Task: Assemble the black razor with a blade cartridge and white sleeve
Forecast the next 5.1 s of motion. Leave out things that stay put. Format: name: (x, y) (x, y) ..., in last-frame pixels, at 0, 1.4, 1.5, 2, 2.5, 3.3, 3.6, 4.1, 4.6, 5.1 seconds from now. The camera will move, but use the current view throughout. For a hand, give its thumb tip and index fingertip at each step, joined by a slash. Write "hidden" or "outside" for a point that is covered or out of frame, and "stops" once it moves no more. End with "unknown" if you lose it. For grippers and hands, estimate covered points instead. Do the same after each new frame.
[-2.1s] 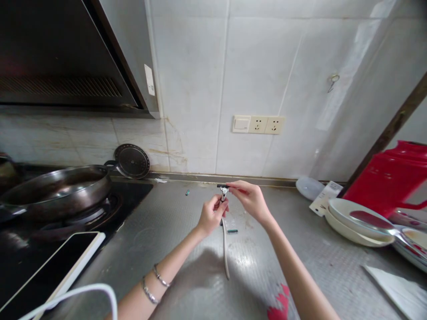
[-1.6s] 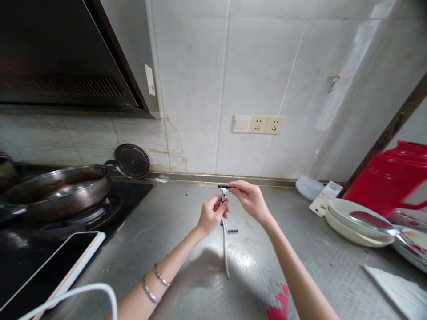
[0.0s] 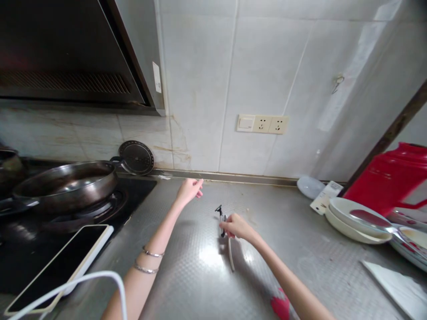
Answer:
black and silver razor: (222, 220) (223, 234) stops
green blade cartridge: (193, 189) (193, 189) (193, 189) (192, 190) (194, 189) (226, 214) (225, 218) (226, 226) (229, 229) (229, 224)
left hand: (204, 180)/(202, 190) (187, 191)/(185, 190) (187, 192)/(185, 191) (192, 191)/(188, 193) (192, 190)/(192, 191) (219, 215)/(219, 217) (218, 222)/(219, 223) (220, 226)/(222, 225) stops
right hand: (223, 224)/(227, 235) (258, 215)/(260, 224) (258, 215)/(260, 224) (258, 215)/(260, 223) (258, 215)/(259, 223) (252, 218)/(251, 217) (239, 230)/(233, 215) (239, 225)/(234, 217) (233, 230)/(227, 227) (233, 227)/(227, 225)

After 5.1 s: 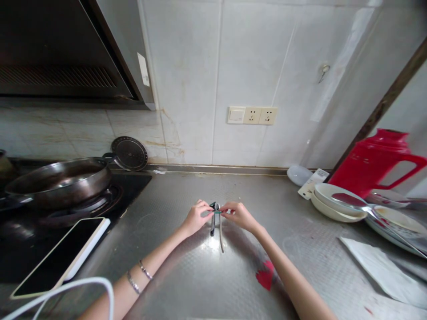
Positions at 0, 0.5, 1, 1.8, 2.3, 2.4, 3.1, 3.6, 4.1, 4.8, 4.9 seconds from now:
black and silver razor: (213, 221) (213, 221) (213, 221) (213, 221) (213, 221) (213, 221) (212, 219) (214, 213) (275, 219) (299, 232) (324, 254)
white toothbrush: (220, 229) (220, 229) (220, 229) (220, 229) (220, 229) (220, 229) (220, 229) (220, 229) (221, 227) (224, 226) (231, 225)
green blade cartridge: (218, 211) (217, 213) (215, 210) (229, 208) (227, 210) stops
left hand: (213, 213)/(215, 213) (220, 220)/(219, 218) (216, 211)/(217, 210) (213, 211)/(213, 214) (213, 212)/(212, 214) (213, 212)/(212, 215) (206, 202)/(206, 207) (204, 200)/(204, 206) (224, 232)/(215, 236) (222, 229)/(219, 234) (226, 229)/(223, 233)
right hand: (223, 214)/(218, 213) (220, 212)/(215, 209) (217, 214)/(217, 212) (236, 210)/(233, 210) (233, 211)/(230, 212) (233, 211)/(230, 212) (215, 222)/(219, 225) (218, 217)/(219, 219) (273, 222)/(277, 229) (264, 222)/(266, 229) (250, 219)/(252, 230)

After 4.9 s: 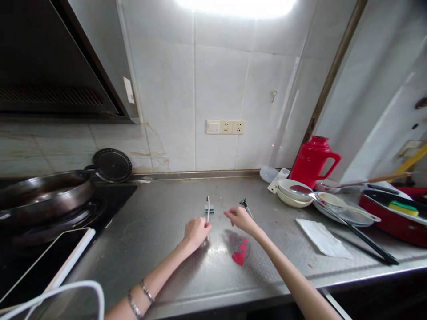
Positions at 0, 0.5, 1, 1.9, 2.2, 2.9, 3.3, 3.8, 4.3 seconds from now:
white toothbrush: (208, 216) (238, 212) (259, 214) (253, 212) stops
green blade cartridge: (209, 210) (209, 210) (209, 210) (226, 216) (229, 214) (261, 207) stops
clear plastic case with spare cartridge: (209, 211) (209, 211) (209, 210) (227, 217) (229, 215) (261, 208) stops
left hand: (207, 224)/(205, 229) (222, 225)/(218, 218) (207, 215)/(208, 203) (225, 224)/(227, 208) (225, 223)/(224, 206) (187, 212)/(188, 208) (176, 207)/(178, 206) (177, 211)/(176, 218) (179, 215)/(178, 219)
right hand: (226, 212)/(229, 222) (238, 209)/(239, 217) (256, 212)/(258, 216) (233, 226)/(226, 210) (235, 224)/(228, 210) (269, 213)/(260, 203) (268, 214)/(259, 204) (240, 195)/(244, 199) (212, 214)/(215, 219)

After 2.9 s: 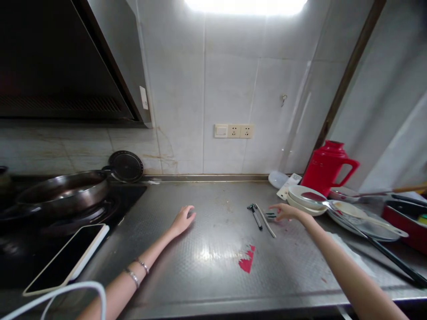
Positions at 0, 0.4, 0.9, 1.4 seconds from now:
left hand: (194, 214)/(195, 210) (184, 208)/(186, 208) (185, 212)/(184, 219) (186, 216)/(186, 220)
right hand: (278, 221)/(269, 209) (277, 221)/(268, 210) (248, 200)/(253, 204) (219, 217)/(222, 223)

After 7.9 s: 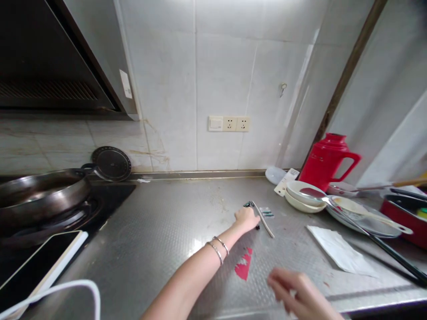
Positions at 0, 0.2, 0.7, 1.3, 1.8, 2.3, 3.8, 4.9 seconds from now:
black and silver razor: (252, 215) (253, 215) (248, 211) (186, 209) (189, 212) (191, 214) stops
white toothbrush: (263, 220) (263, 220) (259, 215) (202, 212) (199, 216) (200, 217) stops
green blade cartridge: (267, 212) (267, 212) (267, 212) (267, 212) (267, 212) (267, 212) (218, 209) (211, 211)
clear plastic case with spare cartridge: (267, 212) (267, 212) (267, 212) (267, 212) (267, 212) (267, 212) (218, 211) (211, 212)
left hand: (259, 217)/(251, 216) (258, 218)/(252, 215) (254, 215)/(247, 213) (187, 213)/(184, 217) (189, 217)/(186, 221) (192, 217)/(189, 220) (191, 215)/(188, 222) (175, 210)/(174, 216)

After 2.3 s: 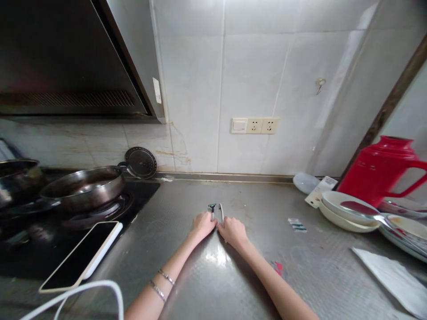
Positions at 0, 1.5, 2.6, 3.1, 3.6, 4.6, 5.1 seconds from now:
black and silver razor: (213, 216) (212, 215) (212, 219) (212, 219) (212, 219) (202, 205) (204, 207)
green blade cartridge: (298, 225) (241, 215) (233, 216) stops
clear plastic case with spare cartridge: (298, 226) (241, 217) (233, 217) stops
left hand: (214, 220)/(211, 222) (214, 218)/(210, 224) (197, 210)/(196, 216) (193, 210)/(192, 214) (195, 208)/(194, 214) (206, 195)/(209, 201) (208, 194)/(208, 205)
right hand: (221, 223)/(225, 226) (246, 222)/(243, 207) (254, 207)/(258, 215) (261, 209)/(264, 217) stops

